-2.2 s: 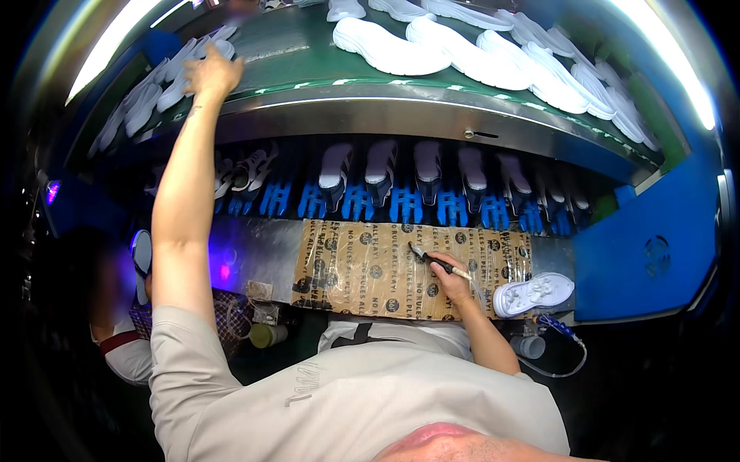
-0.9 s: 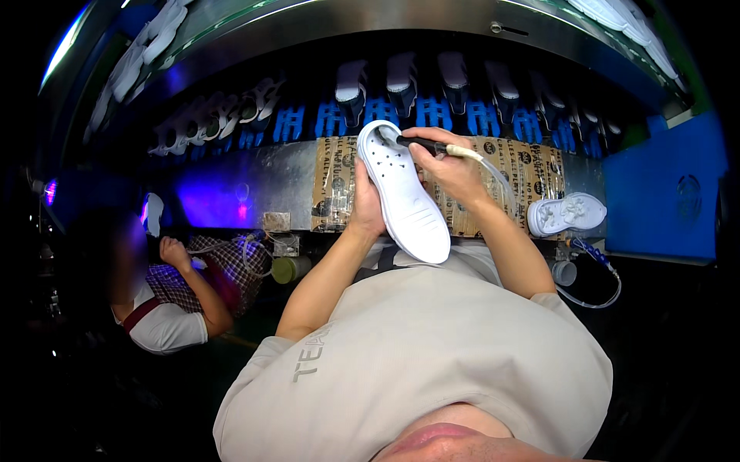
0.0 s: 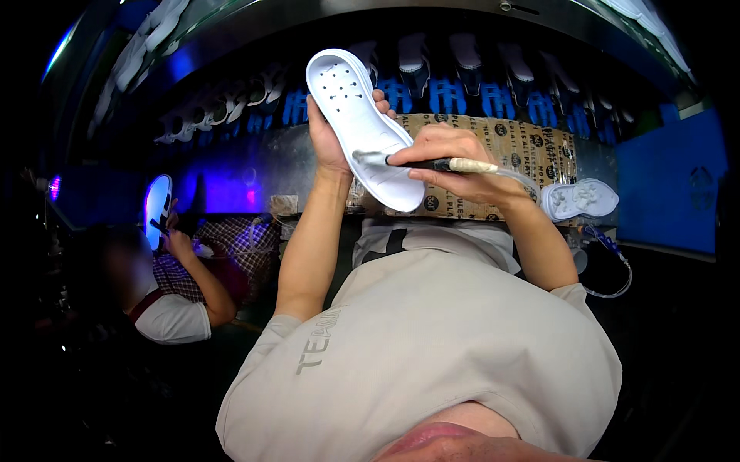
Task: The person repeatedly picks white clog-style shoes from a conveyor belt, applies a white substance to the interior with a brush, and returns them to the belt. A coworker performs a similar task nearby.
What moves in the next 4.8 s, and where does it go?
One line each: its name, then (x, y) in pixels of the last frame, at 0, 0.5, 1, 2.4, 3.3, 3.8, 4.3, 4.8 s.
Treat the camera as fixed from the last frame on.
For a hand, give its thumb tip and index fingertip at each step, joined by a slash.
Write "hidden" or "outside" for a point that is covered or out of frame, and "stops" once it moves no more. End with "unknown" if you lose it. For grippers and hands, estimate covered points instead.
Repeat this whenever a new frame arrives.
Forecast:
black glue brush with feed tube: (430, 164) (434, 189) (430, 164) (487, 123) (480, 110) (388, 123) (372, 167) (378, 181)
white shoe sole: (363, 131) (371, 92) (396, 110) outside hidden hidden hidden hidden
white shoe sole: hidden hidden hidden outside (270, 120) (374, 178) (346, 145) (304, 102)
left hand: (313, 93)/(366, 76) (319, 32)/(389, 35) (414, 43)/(411, 72) outside (214, 102)/(244, 71) (330, 144)/(382, 138) (308, 115)/(347, 98) (253, 74)/(306, 48)
right hand: (410, 182)/(396, 164) (426, 217)/(408, 203) (416, 184)/(397, 176) (477, 139)/(465, 112) (482, 113)/(473, 99) (375, 129)/(370, 117) (362, 187)/(346, 176) (359, 202)/(341, 189)

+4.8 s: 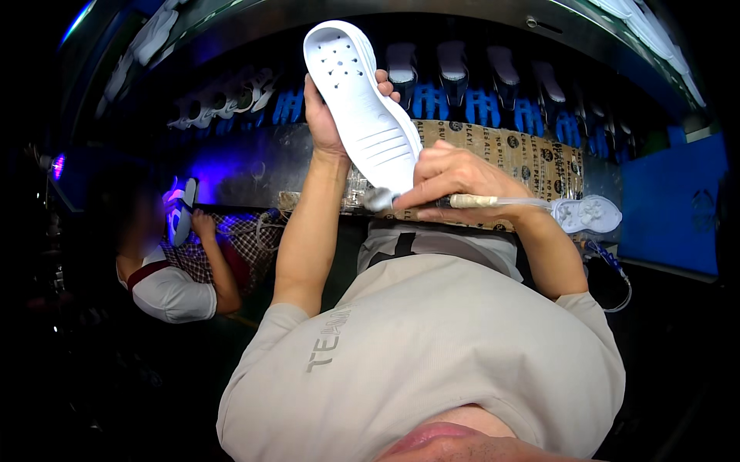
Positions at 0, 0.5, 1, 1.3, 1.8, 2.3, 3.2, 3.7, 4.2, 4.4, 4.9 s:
black glue brush with feed tube: (437, 201) (432, 167) (445, 142) (457, 140) (488, 117) (498, 145) (511, 130) (445, 144) (417, 138) (413, 164) (427, 196)
white shoe sole: (361, 109) (393, 79) (393, 112) (378, 119) (366, 119) hidden hidden hidden hidden hidden hidden
white shoe sole: hidden hidden hidden hidden hidden outside (240, 43) (402, 187) (395, 161) (377, 144) (340, 91)
left hand: (307, 72)/(368, 53) (366, 18)/(427, 38) (430, 53)/(425, 76) (416, 64)/(413, 87) (401, 66)/(395, 95) outside (183, 92)/(202, 66) (358, 160)/(409, 155) (350, 131)/(393, 117) (338, 116)/(383, 103) (298, 68)/(355, 50)
right hand: (416, 219)/(401, 205) (419, 181)/(399, 166) (431, 156)/(410, 137) (440, 158)/(421, 138) (472, 128)/(456, 109) (481, 161)/(471, 139) (505, 135)/(500, 121) (439, 150)/(429, 136) (402, 151)/(390, 133) (399, 179)/(384, 163) (412, 223)/(394, 209)

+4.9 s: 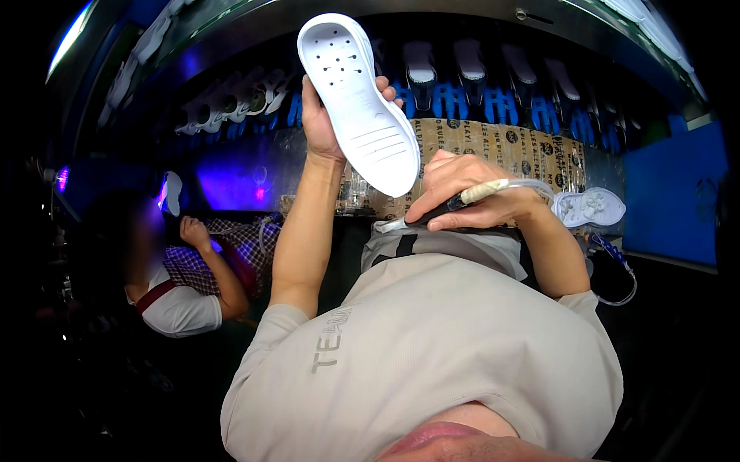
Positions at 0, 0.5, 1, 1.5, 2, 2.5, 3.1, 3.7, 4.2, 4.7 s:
black glue brush with feed tube: (444, 208) (436, 191) (456, 161) (481, 134) (515, 126) (507, 160) (509, 178) (503, 158) (475, 142) (402, 146)
white shoe sole: (357, 104) (410, 115) (386, 131) (363, 129) outside outside stops
white shoe sole: hidden hidden hidden hidden hidden hidden outside (213, 6) (389, 193) (383, 170)
left hand: (308, 75)/(367, 57) (413, 57)/(425, 86) (417, 78)/(411, 99) (388, 76)/(383, 100) outside outside outside (149, 56)/(151, 49) (336, 163)/(384, 151) (336, 139)/(380, 123)
right hand: (430, 234)/(412, 220) (431, 207)/(409, 196) (442, 179)/(425, 160) (462, 146)/(447, 129) (500, 132)/(494, 113) (499, 164)/(497, 151) (498, 180)/(498, 164) (497, 161)/(496, 148) (467, 145)/(461, 133) (392, 158)/(377, 143)

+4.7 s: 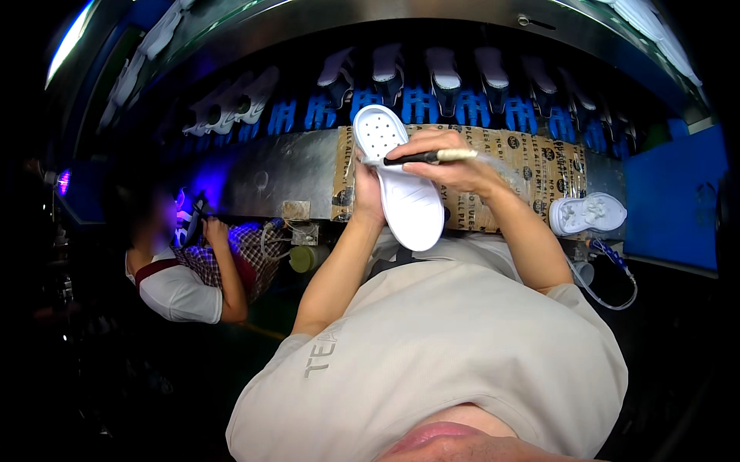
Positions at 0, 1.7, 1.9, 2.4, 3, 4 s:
black glue brush with feed tube: (419, 157) (422, 166) (424, 186) (438, 163) (480, 151) (478, 171)
white shoe sole: (398, 178) (404, 116) (398, 128) (359, 141) (347, 138) outside
left hand: (354, 147)/(396, 132) (403, 56)/(419, 79) (412, 71)/(414, 96) (380, 82)/(382, 109) (338, 67)/(370, 87) outside
right hand: (408, 169)/(394, 153) (414, 192)/(393, 176) (416, 195)/(395, 179) (427, 178)/(404, 163) (461, 171)/(451, 152) (469, 181)/(459, 165)

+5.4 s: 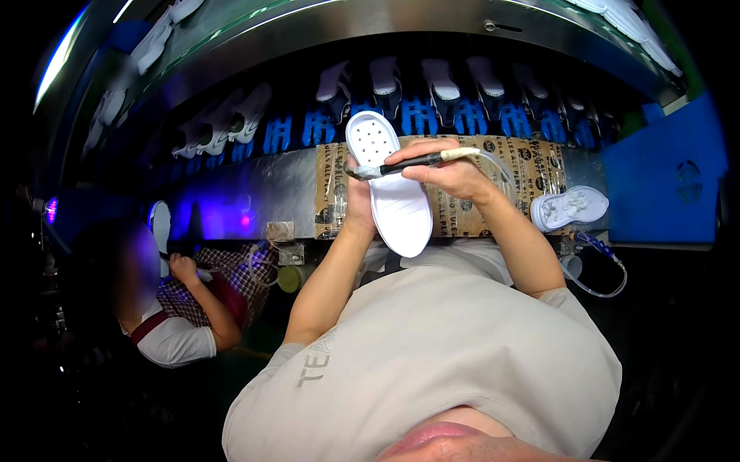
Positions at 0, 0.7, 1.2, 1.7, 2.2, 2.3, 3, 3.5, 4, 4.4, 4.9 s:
black glue brush with feed tube: (414, 163) (405, 205) (416, 202) (434, 190) (458, 164) (472, 168) (482, 178) (463, 175) (478, 150) (412, 165) (393, 214)
white shoe sole: (390, 185) (356, 155) (363, 122) (389, 155) (363, 160) (358, 163) outside outside hidden hidden hidden
white shoe sole: hidden hidden hidden hidden hidden hidden (148, 48) (157, 46) (327, 181) (375, 203) (347, 176)
left hand: (345, 156)/(393, 142) (312, 130)/(360, 110) (322, 84)/(386, 83) (421, 109)/(410, 128) (392, 114)/(382, 128) (386, 113)/(378, 134) outside (157, 65)/(133, 79) (272, 151)/(305, 127) (326, 175)/(377, 163) (299, 147)/(347, 130)
right hand: (402, 171)/(388, 156) (392, 214)/(378, 203) (406, 225)/(393, 213) (426, 206)/(406, 194) (446, 181)/(427, 168) (453, 179)/(434, 167) (469, 193)/(458, 173) (456, 187)/(443, 170) (467, 155)/(462, 143) (403, 172)/(393, 157) (381, 226)/(365, 214)

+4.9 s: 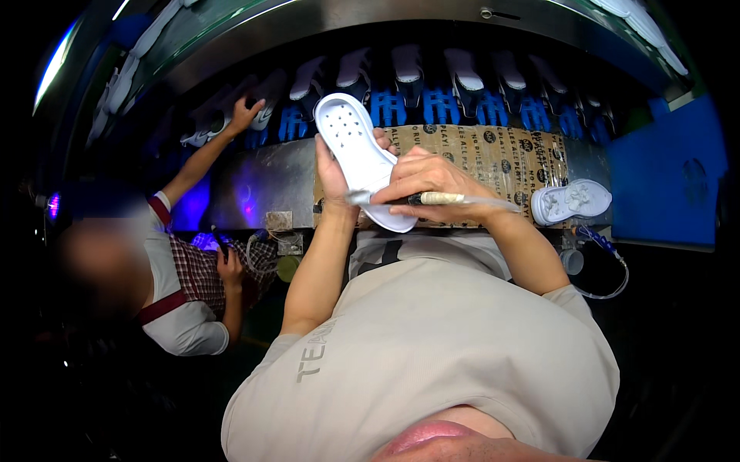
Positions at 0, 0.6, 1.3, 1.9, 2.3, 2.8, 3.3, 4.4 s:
black glue brush with feed tube: (407, 199) (424, 202) (441, 190) (478, 185) (461, 184) (464, 180) (461, 174) (380, 168)
white shoe sole: (363, 162) (399, 141) (381, 168) (255, 26) outside outside hidden hidden
white shoe sole: hidden hidden hidden hidden outside (189, 8) hidden (368, 197)
left hand: (316, 132)/(365, 118) (373, 84)/(409, 105) (401, 123)/(394, 140) outside outside (202, 9)/(182, 6) (181, 29)/(165, 38) (314, 166)/(358, 143)
right hand: (395, 210)/(380, 197) (409, 219)/(395, 209) (433, 203)/(413, 194) (458, 204)/(447, 183) (451, 197)/(439, 181) (457, 190)/(447, 175) (455, 184)/(445, 167) (369, 174)/(356, 163)

